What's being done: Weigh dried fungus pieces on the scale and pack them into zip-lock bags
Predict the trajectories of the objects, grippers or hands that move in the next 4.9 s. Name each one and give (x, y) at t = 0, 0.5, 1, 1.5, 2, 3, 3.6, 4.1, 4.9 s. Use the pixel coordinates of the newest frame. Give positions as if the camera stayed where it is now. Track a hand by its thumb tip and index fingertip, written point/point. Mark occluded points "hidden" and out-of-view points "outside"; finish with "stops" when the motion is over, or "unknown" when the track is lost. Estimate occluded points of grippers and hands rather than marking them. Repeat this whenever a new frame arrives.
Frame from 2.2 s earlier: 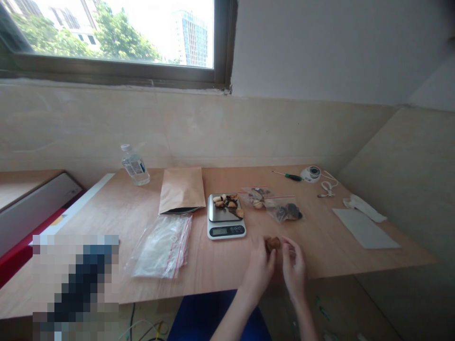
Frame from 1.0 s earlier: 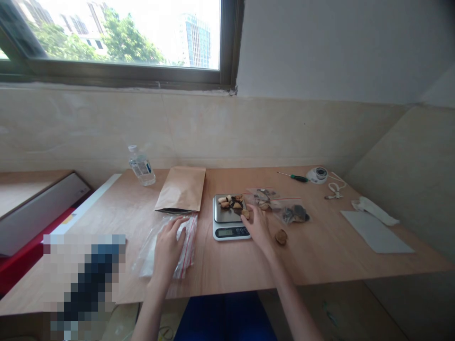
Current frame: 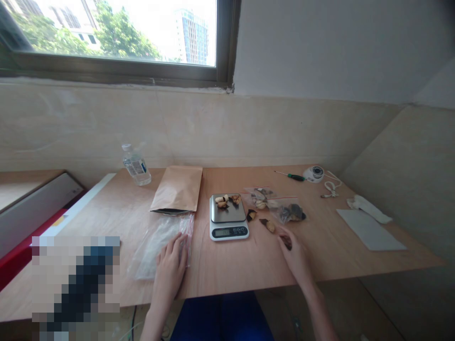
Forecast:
round tan fungus slice: (286, 242) (263, 232) (221, 215) stops
long tan fungus slice with dark tip: (268, 225) (268, 225) (267, 226) (269, 229) (269, 229) (237, 210) stops
left hand: (184, 248)/(187, 237) (185, 248)/(187, 237) (185, 248)/(187, 238) (185, 249)/(187, 238) (185, 248)/(188, 238) (188, 248)/(187, 238) (187, 247)/(185, 239) (183, 245)/(182, 244) (167, 201)/(171, 198)
right hand: (280, 237)/(280, 229) (225, 208)/(223, 198) (266, 228)/(263, 220) (268, 229)/(266, 222) (267, 230)/(265, 224) (268, 229)/(263, 227) (267, 232)/(261, 231) (267, 232)/(261, 232) (192, 229)/(183, 221)

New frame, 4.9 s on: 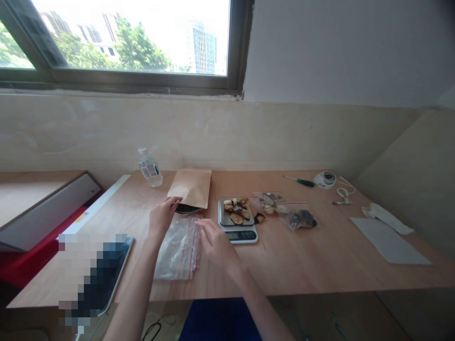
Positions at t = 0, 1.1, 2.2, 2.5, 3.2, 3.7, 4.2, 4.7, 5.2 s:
long tan fungus slice with dark tip: (245, 214) (245, 214) (245, 214) (245, 214) (245, 214) (248, 213) (255, 214) (272, 228) (272, 230)
left hand: (178, 203)/(182, 199) (187, 195)/(190, 193) (193, 251)/(190, 243) (194, 250)/(191, 245) (191, 247)/(189, 250) stops
right hand: (203, 230)/(194, 222) (190, 203)/(186, 201) (244, 255)/(233, 251) (243, 259)/(233, 260) (243, 260)/(233, 260) (245, 211)/(251, 207) (260, 214)/(260, 215) (267, 223)/(266, 218) (264, 216)/(263, 217)

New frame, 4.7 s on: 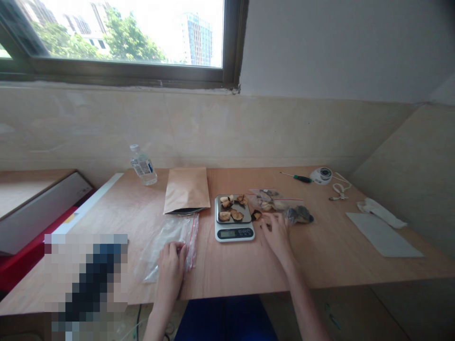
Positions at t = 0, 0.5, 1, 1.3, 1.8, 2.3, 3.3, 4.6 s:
clear zip-lock bag with red seal: (171, 244) (171, 244) (171, 242) (179, 239) (195, 262) (215, 274) (206, 242) (211, 234)
dark curled fungus piece: (256, 215) (255, 213) (243, 210) (243, 210) (243, 210) (243, 210) hidden hidden
left hand: (185, 247)/(184, 249) (186, 247)/(183, 249) (184, 246)/(183, 247) (187, 252)/(185, 250) (172, 263)/(169, 260) (210, 272)/(209, 265) (198, 237)/(201, 244) (203, 231)/(207, 236)
right hand: (264, 220)/(263, 215) (261, 213)/(259, 214) (252, 222)/(245, 219) (206, 251)/(202, 241) (220, 251)/(214, 256) (221, 252)/(218, 264) (234, 217)/(236, 208) (225, 215)/(221, 209)

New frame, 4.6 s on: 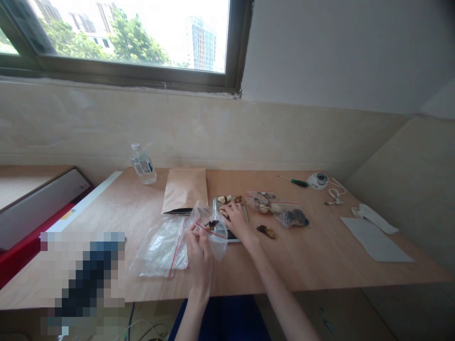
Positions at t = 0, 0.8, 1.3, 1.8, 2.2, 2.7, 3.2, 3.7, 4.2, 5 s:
clear zip-lock bag with red seal: (209, 233) (208, 233) (210, 234) (208, 234) (210, 233) (210, 233) (210, 236) (211, 237) (213, 245) (224, 244)
pale fungus chunks: (223, 200) (222, 198) (223, 192) (198, 215) hidden hidden hidden hidden hidden hidden
left hand: (201, 231)/(204, 235) (198, 232)/(202, 232) (200, 232)/(205, 235) (197, 234)/(203, 241) (201, 235)/(206, 244) (199, 236)/(205, 242) stops
right hand: (222, 216)/(219, 210) (222, 198)/(219, 194) (218, 196)/(220, 192) (235, 202)/(234, 194) (235, 202)/(231, 197) (226, 217)/(221, 207) (210, 234)/(210, 232) (216, 241)/(221, 220) (229, 241)/(228, 243) (249, 231)/(247, 229)

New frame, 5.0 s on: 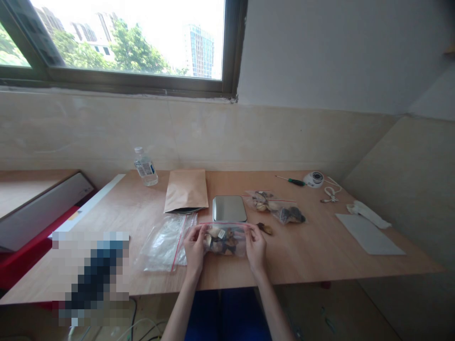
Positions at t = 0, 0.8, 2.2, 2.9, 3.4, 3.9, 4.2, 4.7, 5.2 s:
clear zip-lock bag with red seal: (225, 240) (228, 241) (224, 251) (221, 247) (224, 247) (224, 244) (226, 246) (225, 247) (264, 238)
left hand: (207, 226)/(209, 228) (208, 228)/(210, 229) (209, 234)/(212, 232) (205, 232)/(206, 232) (213, 233)/(213, 233) (213, 234)/(214, 232) (213, 234)/(214, 233) (209, 232)/(211, 232) (220, 227)/(228, 224)
right hand: (248, 227)/(246, 226) (253, 227)/(249, 228) (226, 230)/(228, 236) (237, 233)/(232, 237) (233, 236)/(228, 234) (235, 232)/(232, 230) (241, 231)/(239, 238) (248, 234)/(244, 239) (288, 223)/(283, 225)

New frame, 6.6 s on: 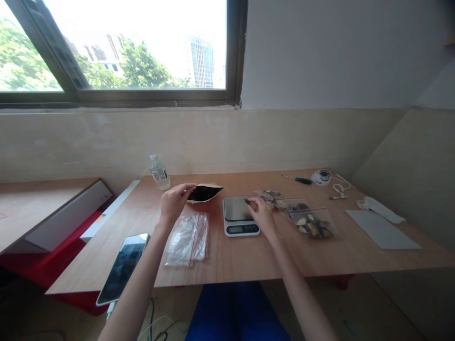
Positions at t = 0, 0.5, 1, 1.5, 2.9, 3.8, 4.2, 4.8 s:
brown kraft paper pouch: (204, 192) (206, 197) (203, 201) (205, 203) (204, 201) stops
long tan fungus slice with dark tip: (251, 204) (243, 210) stops
left hand: (193, 189)/(195, 187) (197, 198)/(199, 196) (199, 206)/(202, 203) (200, 210)/(203, 208) (194, 207)/(198, 204) stops
right hand: (251, 207)/(249, 202) (206, 214)/(195, 211) (191, 209)/(192, 211) (196, 210)/(191, 210) (245, 201)/(243, 192) (203, 220)/(193, 216) unknown

